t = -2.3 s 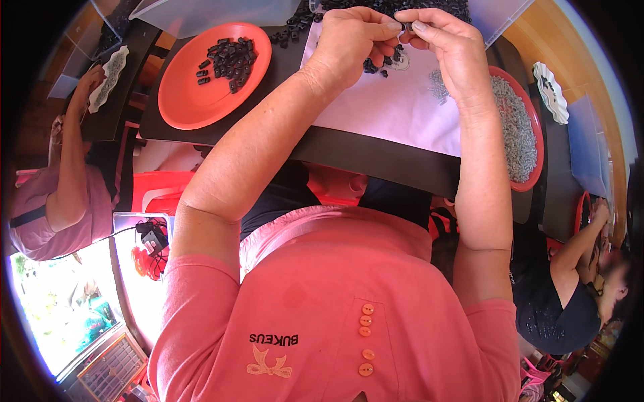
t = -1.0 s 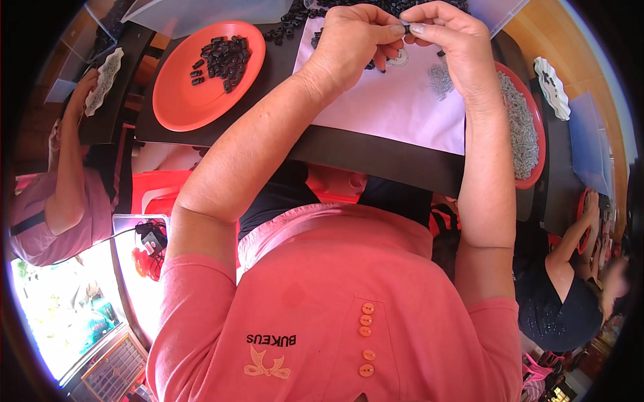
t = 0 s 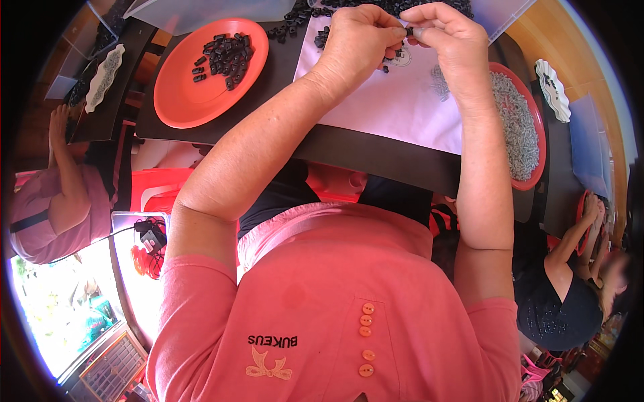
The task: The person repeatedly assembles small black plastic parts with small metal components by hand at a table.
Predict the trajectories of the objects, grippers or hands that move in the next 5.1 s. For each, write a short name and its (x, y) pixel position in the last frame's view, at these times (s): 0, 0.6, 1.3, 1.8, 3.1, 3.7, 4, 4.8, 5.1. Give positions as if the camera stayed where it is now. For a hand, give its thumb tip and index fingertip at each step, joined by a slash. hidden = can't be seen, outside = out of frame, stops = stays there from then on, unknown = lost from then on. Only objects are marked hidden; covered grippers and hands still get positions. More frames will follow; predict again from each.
left hand: (399, 31)/(402, 33) (398, 29)/(399, 30) (402, 31)/(405, 36) (403, 36)/(404, 41) (410, 40)/(404, 44) (410, 40)/(404, 42) (404, 37)/(399, 38) (391, 27)/(387, 31) (388, 31)/(390, 32)
right hand: (413, 29)/(404, 19) (410, 30)/(405, 19) (421, 31)/(417, 19) (421, 34)/(416, 23) (420, 29)/(420, 23) (425, 32)/(421, 25) (424, 30)/(413, 22) (389, 31)/(384, 21) (383, 33)/(378, 24)

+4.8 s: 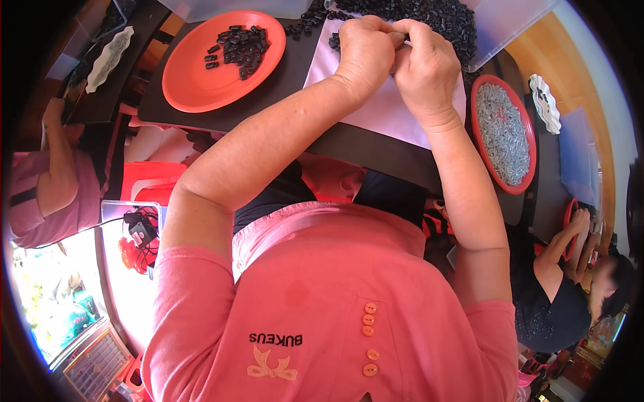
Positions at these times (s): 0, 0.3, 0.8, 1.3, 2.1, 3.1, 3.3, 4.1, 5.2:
small black plastic part: hidden hidden (387, 26) (262, 41) hidden hidden hidden hidden hidden
left hand: (402, 36)/(397, 39) (398, 38)/(400, 41) (378, 22)/(381, 26) (261, 30)/(255, 21) (397, 44)/(393, 43) (416, 65)/(422, 62) (425, 70)/(430, 67) (418, 60)/(422, 55) (395, 60)/(404, 56)
right hand: (400, 39)/(397, 29) (394, 41)/(392, 31) (390, 37)/(389, 6) (358, 294)/(308, 203) outside (585, 346)/(584, 365) (546, 368)/(543, 380) (510, 103)/(506, 83) (439, 47)/(436, 41)

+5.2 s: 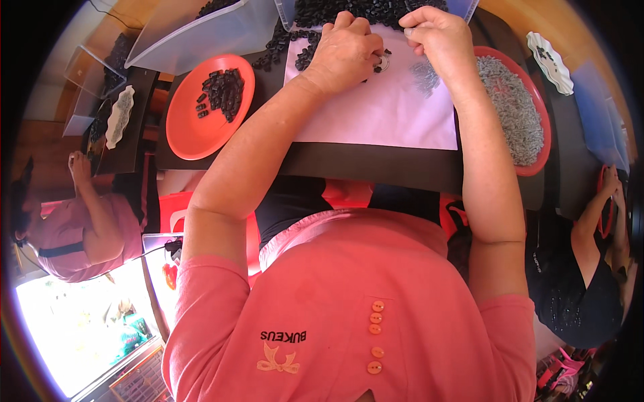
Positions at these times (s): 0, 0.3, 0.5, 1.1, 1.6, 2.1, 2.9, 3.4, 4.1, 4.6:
left hand: (372, 60)/(379, 53) (373, 55)/(380, 50) (375, 55)/(382, 51) (375, 45)/(372, 37) (384, 40)/(380, 34) (380, 38)/(381, 40) (377, 36)/(385, 42) (397, 39)/(389, 30) (384, 27)/(389, 39) (391, 37)/(386, 36)
right hand: (408, 33)/(404, 27) (409, 37)/(398, 29) (406, 40)/(395, 33) (404, 36)/(395, 29) (401, 27)/(391, 19) (395, 25)/(389, 13) (400, 35)/(394, 21) (404, 30)/(401, 16) (399, 29)/(400, 13) (401, 23)/(400, 13)

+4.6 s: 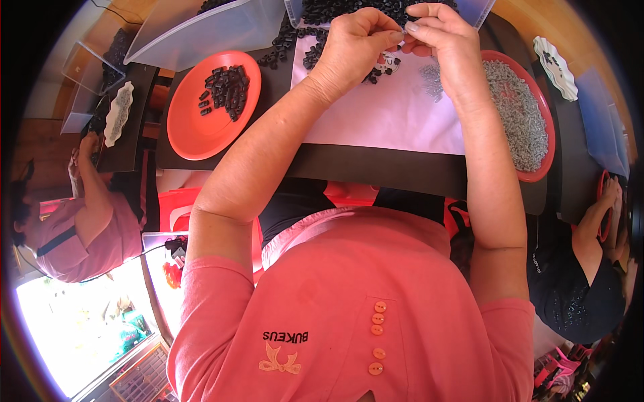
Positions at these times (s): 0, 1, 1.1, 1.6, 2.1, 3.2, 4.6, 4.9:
small black plastic part: (404, 32) (403, 33) (402, 32) (409, 36) (421, 18) (408, 30) (395, 13) hidden
left hand: (402, 38)/(397, 36) (398, 27)/(398, 45) (398, 29)/(399, 45) (404, 41)/(401, 45) (400, 35)/(395, 37) (405, 37)/(398, 36) (382, 8)/(391, 22) (381, 14)/(373, 20)
right hand: (414, 24)/(412, 15) (408, 31)/(413, 16) (408, 32)/(413, 17) (415, 28)/(421, 18) (415, 21)/(421, 15) (414, 24)/(413, 16) (400, 20)/(399, 15) (421, 9)/(419, 9)

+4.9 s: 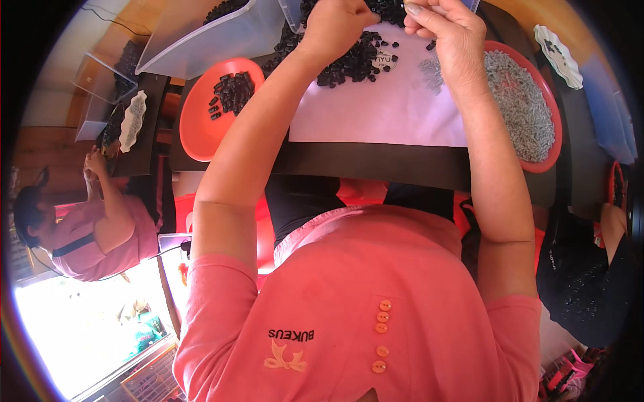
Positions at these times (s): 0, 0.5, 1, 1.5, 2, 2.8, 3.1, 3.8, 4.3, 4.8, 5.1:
small black plastic part: hidden hidden hidden hidden hidden (399, 26) (396, 26) (388, 27) (376, 22) hidden hidden
left hand: (375, 14)/(369, 20) (368, 34)/(372, 33) (372, 32)/(371, 27) (374, 42)/(370, 36) (380, 41)/(368, 33) (401, 34)/(396, 36) (396, 37)/(395, 36) (381, 26)/(385, 28) (366, 16)/(375, 24) (355, 16)/(365, 18) (335, 15)/(353, 17)
right hand: (411, 5)/(409, 5) (410, 5)/(409, 8) (411, 11)/(410, 14) (412, 10)/(413, 13) (411, 15)/(412, 18) (402, 21)/(398, 22) (397, 23)/(393, 24) (396, 30)/(389, 21) (395, 40)/(391, 33) (378, 53)/(373, 45) (348, 59)/(341, 54)

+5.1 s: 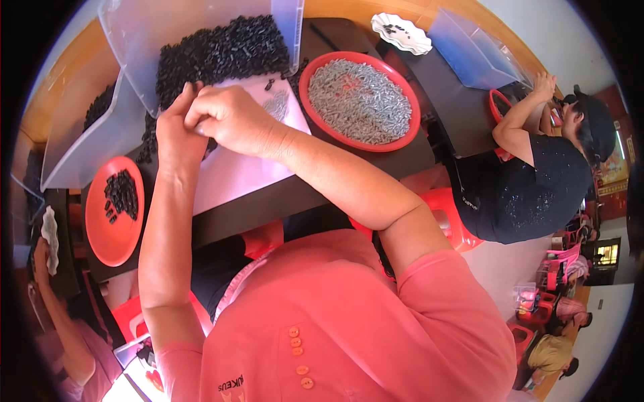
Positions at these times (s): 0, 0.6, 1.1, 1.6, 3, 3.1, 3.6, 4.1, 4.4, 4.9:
left hand: (183, 88)/(198, 84) (179, 88)/(192, 87) (182, 88)/(197, 87) (218, 79)/(225, 85) (233, 83)/(233, 91) (231, 84)/(234, 92) (236, 84)/(239, 88) (236, 86)/(234, 89) stops
right hand: (199, 127)/(193, 125) (195, 127)/(191, 129) (194, 125)/(190, 126) (244, 66)/(241, 57) (238, 75)/(230, 71) (241, 73)/(232, 70) (244, 75)/(237, 72) (234, 79)/(229, 79) (240, 74)/(226, 70) (240, 76)/(227, 66)

